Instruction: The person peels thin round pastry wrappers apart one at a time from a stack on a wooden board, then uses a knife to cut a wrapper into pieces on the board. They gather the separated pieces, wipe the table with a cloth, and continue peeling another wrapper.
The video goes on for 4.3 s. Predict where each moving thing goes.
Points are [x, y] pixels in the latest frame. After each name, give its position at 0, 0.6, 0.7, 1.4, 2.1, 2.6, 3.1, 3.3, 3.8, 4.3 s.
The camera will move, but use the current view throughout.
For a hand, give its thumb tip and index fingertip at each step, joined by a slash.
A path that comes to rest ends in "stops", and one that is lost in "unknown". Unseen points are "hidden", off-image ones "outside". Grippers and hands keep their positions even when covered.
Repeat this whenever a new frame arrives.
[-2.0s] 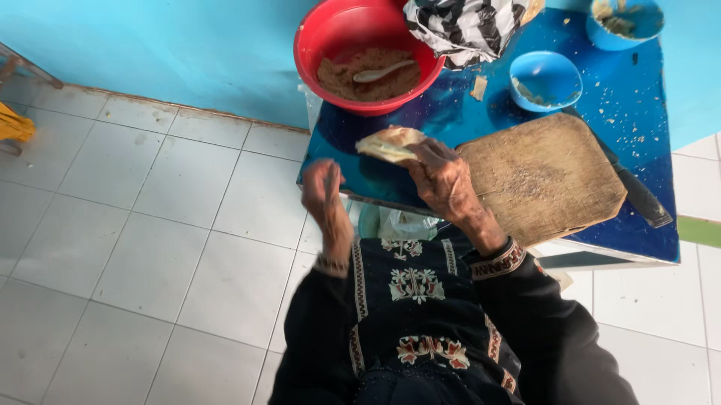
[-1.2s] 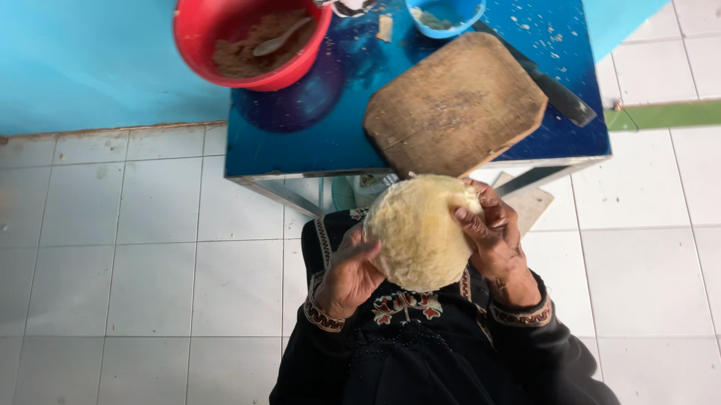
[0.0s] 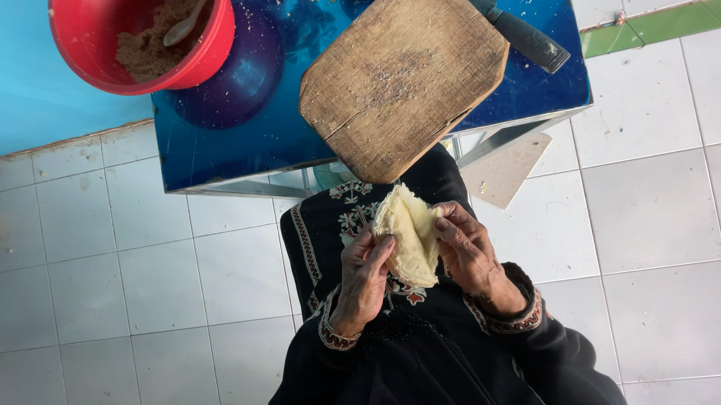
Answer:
stack of round pastry wrappers: [401, 234] [394, 237] [393, 238] [366, 242] [354, 256] [375, 244] [374, 244] [365, 245] stops
thin ragged-edged pastry wrapper: [424, 227] [420, 227] [418, 229] [450, 231] [417, 59] [407, 81] [407, 81] [410, 74] [388, 74] [416, 85]
left hand: [387, 241]/[396, 228] [389, 239]/[385, 222] [390, 242]/[387, 225] [336, 259]/[331, 236] [331, 259]/[331, 240] [348, 251]/[349, 227] [345, 249]/[351, 227] [339, 249]/[344, 227] stops
right hand: [446, 221]/[432, 213] [433, 227]/[424, 221] [431, 229]/[424, 218] [485, 212]/[476, 201] [401, 112]/[407, 97] [416, 198]/[415, 172] [413, 144]/[411, 120] [408, 133]/[404, 114] [412, 94]/[411, 88] [444, 37]/[442, 33]

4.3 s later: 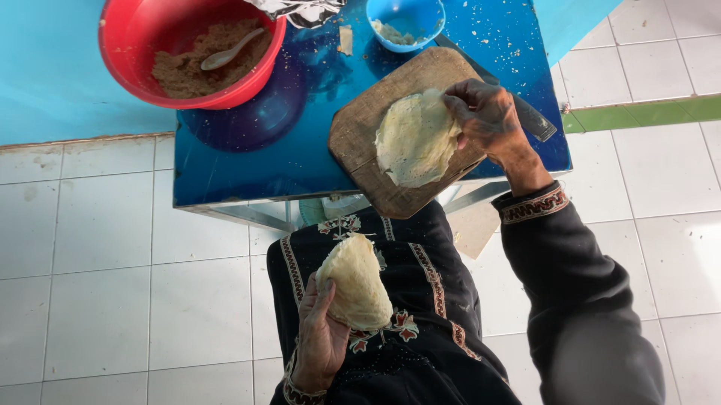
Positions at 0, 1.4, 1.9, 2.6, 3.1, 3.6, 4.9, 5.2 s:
stack of round pastry wrappers: [354, 282] [372, 265] [386, 259] [390, 259] [391, 259] [388, 267] [364, 275] [351, 274]
thin round pale pastry wrapper: hidden hidden hidden hidden hidden hidden [414, 268] [452, 270]
left hand: [328, 283]/[336, 265] [336, 282]/[364, 259] [349, 278]/[382, 257] [377, 286]/[376, 243] [377, 283]/[378, 241] [383, 275]/[384, 251] [340, 269]/[354, 259] [319, 274]/[329, 263]
right hand: [444, 102]/[442, 99] [382, 336]/[377, 294] [379, 308]/[387, 275] [390, 283]/[388, 269] [396, 277]/[389, 264] [404, 269]/[396, 258] [432, 268]/[423, 261] [484, 267]/[479, 256]

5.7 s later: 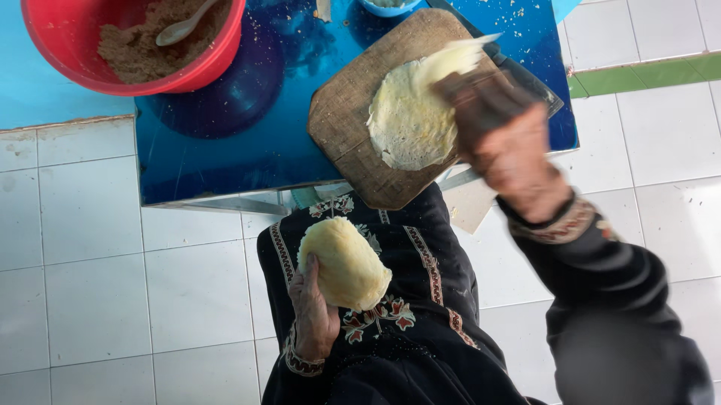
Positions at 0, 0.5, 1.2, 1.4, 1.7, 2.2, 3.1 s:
stack of round pastry wrappers: [342, 264] [345, 270] [370, 259] [377, 248] [385, 248] [384, 261] [376, 270]
thin round pale pastry wrapper: [453, 62] [419, 105] [419, 113] stops
left hand: [309, 259]/[324, 252] [314, 264]/[330, 260] [329, 264]/[354, 248] [353, 265]/[373, 244] [366, 268]/[379, 243] [378, 276]/[376, 248] [370, 275]/[371, 271]
right hand: [471, 122]/[457, 108] [416, 170]/[408, 144] [419, 272]/[404, 253] [378, 295]/[381, 267] [384, 290]/[389, 266] [410, 267]/[408, 254] [404, 268]/[395, 255]

